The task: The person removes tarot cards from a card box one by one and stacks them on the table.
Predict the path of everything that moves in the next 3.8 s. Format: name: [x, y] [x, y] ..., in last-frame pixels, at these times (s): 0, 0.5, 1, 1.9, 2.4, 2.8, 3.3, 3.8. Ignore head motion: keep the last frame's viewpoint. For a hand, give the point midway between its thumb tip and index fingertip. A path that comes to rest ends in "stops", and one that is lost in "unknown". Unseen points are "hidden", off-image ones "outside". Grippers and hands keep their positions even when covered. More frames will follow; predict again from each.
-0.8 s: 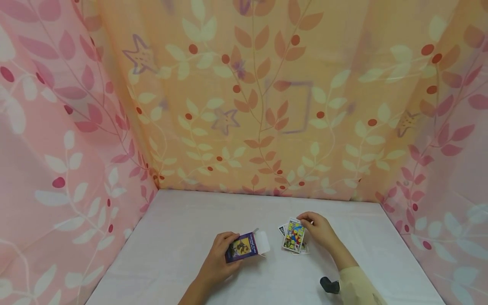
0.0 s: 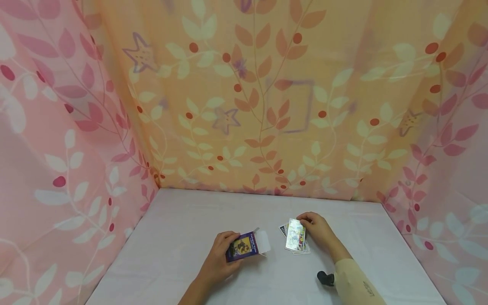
right hand: [299, 221] [298, 222] [297, 223] [298, 222] [301, 226] [304, 229] [308, 238] [312, 243]

